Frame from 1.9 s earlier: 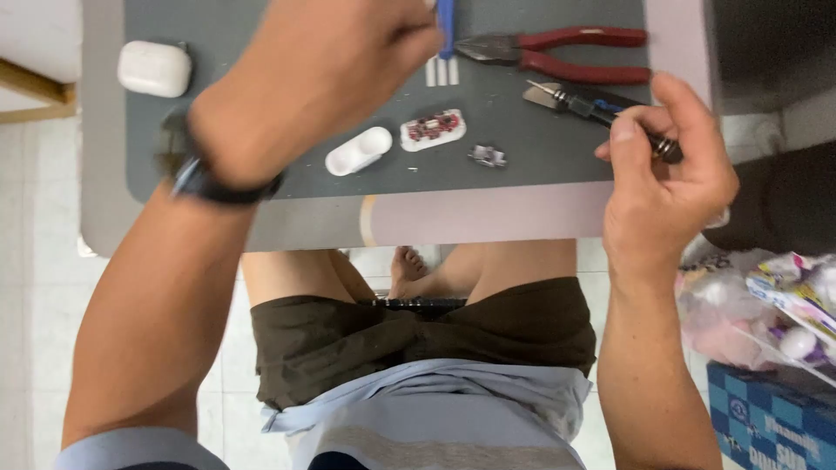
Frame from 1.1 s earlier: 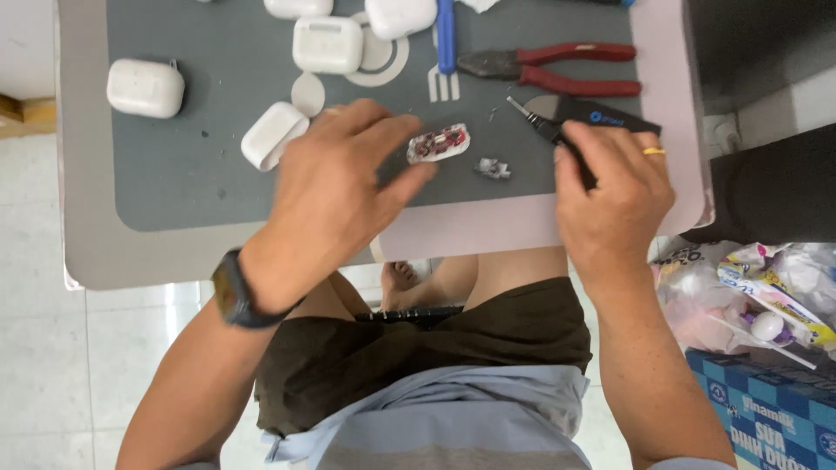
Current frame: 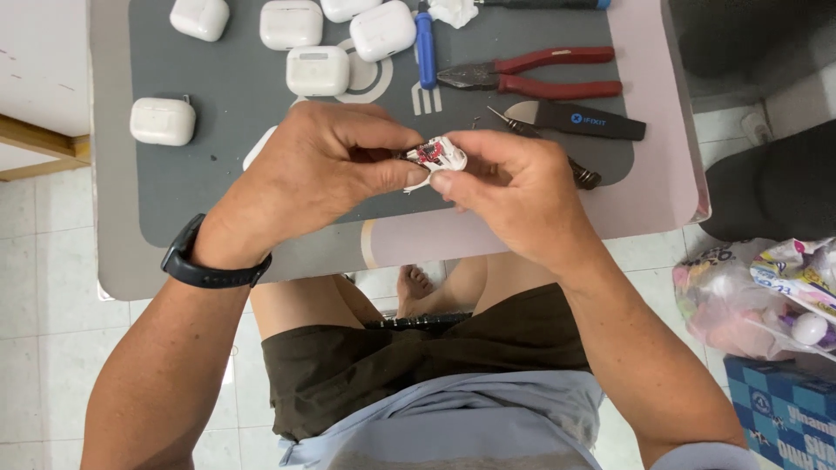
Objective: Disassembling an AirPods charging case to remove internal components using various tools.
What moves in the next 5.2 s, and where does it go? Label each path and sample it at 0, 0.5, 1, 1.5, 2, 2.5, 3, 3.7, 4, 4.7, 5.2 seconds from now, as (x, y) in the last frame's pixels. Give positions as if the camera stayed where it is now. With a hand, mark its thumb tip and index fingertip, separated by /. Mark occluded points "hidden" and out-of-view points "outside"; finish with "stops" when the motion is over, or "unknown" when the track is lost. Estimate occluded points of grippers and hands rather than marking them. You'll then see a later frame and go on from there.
white plastic inner frame: (441, 162) (435, 169) (439, 174) (448, 171) (563, 168) (560, 170) (502, 141) (500, 139) (497, 145) (491, 152) (511, 171)
red circuit board with battery: (425, 153) (419, 162) (423, 162) (395, 144) (410, 169) (415, 185) stops
small gray metal hinge piece: (475, 174) (475, 174) (475, 174) (475, 174) (475, 174) (452, 168) (428, 162) (431, 170) (422, 152) (463, 139) (511, 173)
left hand: (427, 171)/(435, 170) (423, 174)/(437, 172) (421, 177)/(429, 168) (394, 168)/(404, 142) (373, 143)/(391, 162) (461, 174)/(478, 168) (412, 174)/(424, 146) (428, 195)/(433, 133) (429, 165)/(435, 145) (454, 155)/(467, 109) (501, 167)/(522, 157)
right hand: (438, 179)/(429, 153) (433, 180)/(426, 161) (439, 183)/(434, 161) (455, 191)/(456, 156) (556, 184)/(579, 154) (556, 191)/(579, 161) (508, 160)/(522, 128) (504, 159)/(517, 124) (496, 166)/(513, 132) (496, 175)/(507, 134) (494, 186)/(497, 142)

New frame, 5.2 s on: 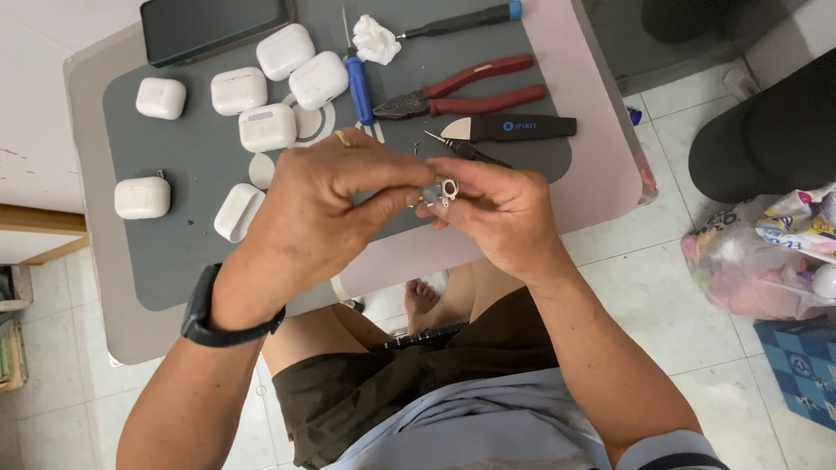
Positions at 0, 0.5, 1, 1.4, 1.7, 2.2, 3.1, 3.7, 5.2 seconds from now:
white plastic inner frame: (438, 192) (448, 200) (425, 200) (438, 205) (434, 205) (425, 211) (423, 188) (432, 149) (415, 187)
small gray metal hinge piece: (428, 197) (440, 204) (425, 201) (430, 207) (418, 206) (425, 209) (418, 189) (428, 150) (412, 189)
left hand: (421, 192)/(434, 181) (421, 195)/(438, 194) (399, 213)/(408, 162) (421, 225)/(428, 188) (409, 221)/(419, 235) (401, 206)/(414, 199) (411, 201)/(412, 175) (381, 165)/(375, 89) (406, 214)/(405, 205)
right hand: (433, 206)/(428, 165) (441, 213)/(437, 169) (437, 214)/(437, 172) (438, 218)/(439, 178) (444, 216)/(426, 181) (440, 213)/(427, 179) (436, 211)/(423, 175) (439, 177)/(442, 122) (426, 200)/(420, 175)

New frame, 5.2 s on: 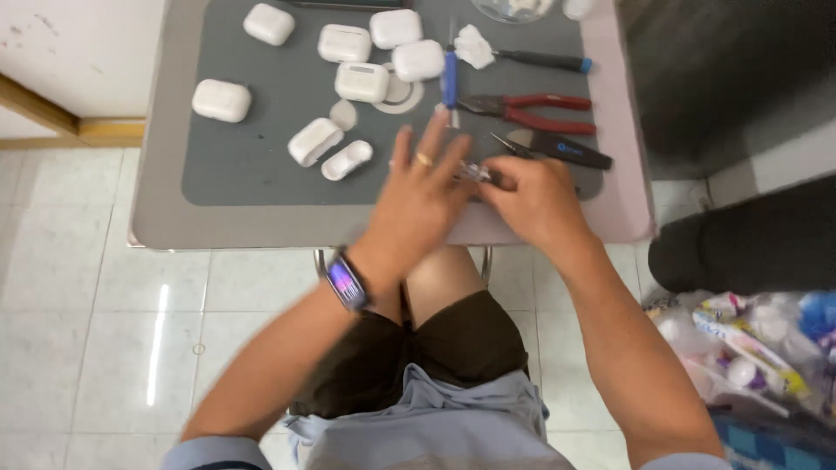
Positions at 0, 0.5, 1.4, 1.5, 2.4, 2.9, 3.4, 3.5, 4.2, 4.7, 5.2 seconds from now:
white plastic inner frame: (475, 172) (460, 172) (459, 173) (459, 173) (459, 173) (459, 173) (459, 173) (459, 173) (459, 173) (459, 173) (453, 169)
red circuit board with battery: hidden (403, 164) (420, 176) (420, 178) (481, 144) (474, 144) (478, 151) (476, 154) (463, 163) (469, 159) (463, 149)
small gray metal hinge piece: (474, 172) (459, 170) (460, 172) (460, 172) (460, 172) (460, 172) (460, 172) (460, 172) (460, 172) (460, 172) (454, 168)
left hand: (468, 188)/(470, 180) (377, 218)/(390, 202) (393, 188)/(430, 161) (401, 186)/(428, 169) (481, 169)/(476, 132) (456, 151)/(483, 138) (458, 151)/(464, 149) (454, 154)/(464, 153) (441, 175)/(457, 157) (447, 166)/(460, 155) (442, 161)/(450, 141)
right hand: (479, 187)/(481, 164) (479, 185)/(479, 154) (487, 182)/(494, 143) (489, 182)/(493, 144) (477, 155)/(480, 137) (485, 160)/(508, 171) (492, 164)/(481, 143) (493, 164)/(478, 145) (480, 164)/(474, 153) (493, 168)/(497, 160) (463, 175)/(464, 166)

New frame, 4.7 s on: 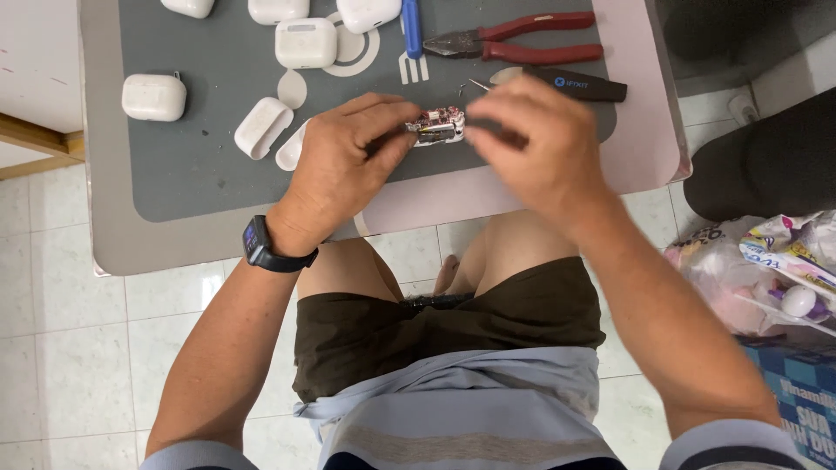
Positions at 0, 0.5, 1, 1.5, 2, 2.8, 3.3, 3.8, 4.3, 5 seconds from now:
left hand: (411, 133)/(424, 116) (404, 127)/(409, 100) (412, 140)/(425, 119) (414, 142)/(424, 109) (411, 143)/(416, 121) (414, 142)/(425, 119) (416, 143)/(426, 122) (404, 146)/(422, 119) (381, 143)/(389, 97) (412, 161)/(414, 114)
right hand: (470, 125)/(472, 114) (435, 140)/(434, 129) (447, 157)/(438, 157) (475, 151)/(473, 119) (466, 139)/(452, 122) (463, 135)/(453, 117) (465, 137)/(464, 142) (455, 136)/(451, 122) (458, 147)/(453, 127) (464, 145)/(452, 116)

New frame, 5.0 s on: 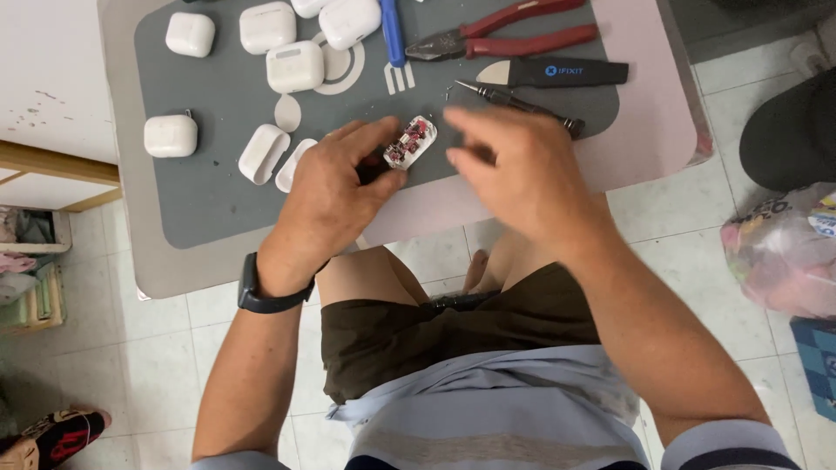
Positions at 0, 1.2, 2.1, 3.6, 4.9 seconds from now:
white plastic inner frame: (413, 146) (419, 157) (425, 155) (404, 147) (421, 181)
left hand: (403, 171)/(399, 124) (402, 158)/(407, 135) (410, 155)/(411, 139) (392, 161)/(388, 121) (434, 182)/(411, 167)
right hand: (454, 149)/(438, 122) (423, 151)/(421, 142) (436, 148)/(408, 123) (419, 144)/(419, 130) (443, 140)/(407, 136)

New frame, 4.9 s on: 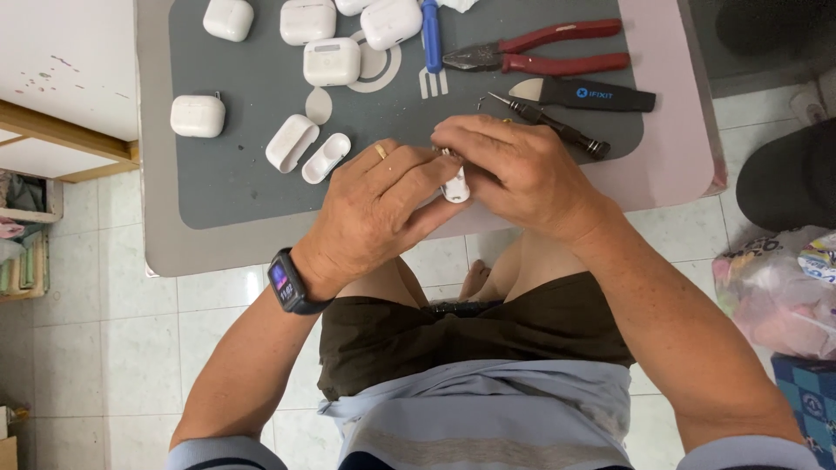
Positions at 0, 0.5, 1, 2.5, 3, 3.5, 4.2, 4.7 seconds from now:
white plastic inner frame: (455, 183) (441, 161) (438, 180) (447, 199) (441, 213) (450, 205) (460, 161) (455, 154)
red circuit board with battery: hidden (442, 146) (431, 165) (446, 186) (442, 205) (449, 195) (460, 154) (454, 149)
left hand: (467, 185)/(448, 169) (432, 167)/(431, 130) (441, 176)/(438, 139) (427, 175)/(446, 160) (428, 191)/(441, 175) (430, 202)/(438, 182) (446, 169)/(460, 141) (441, 171)/(452, 142)
right hand: (475, 146)/(443, 139) (461, 153)/(447, 135) (447, 175)/(438, 159) (464, 189)/(460, 180) (451, 216)/(448, 197) (465, 205)/(451, 180) (478, 168)/(465, 144) (565, 147)/(585, 111)

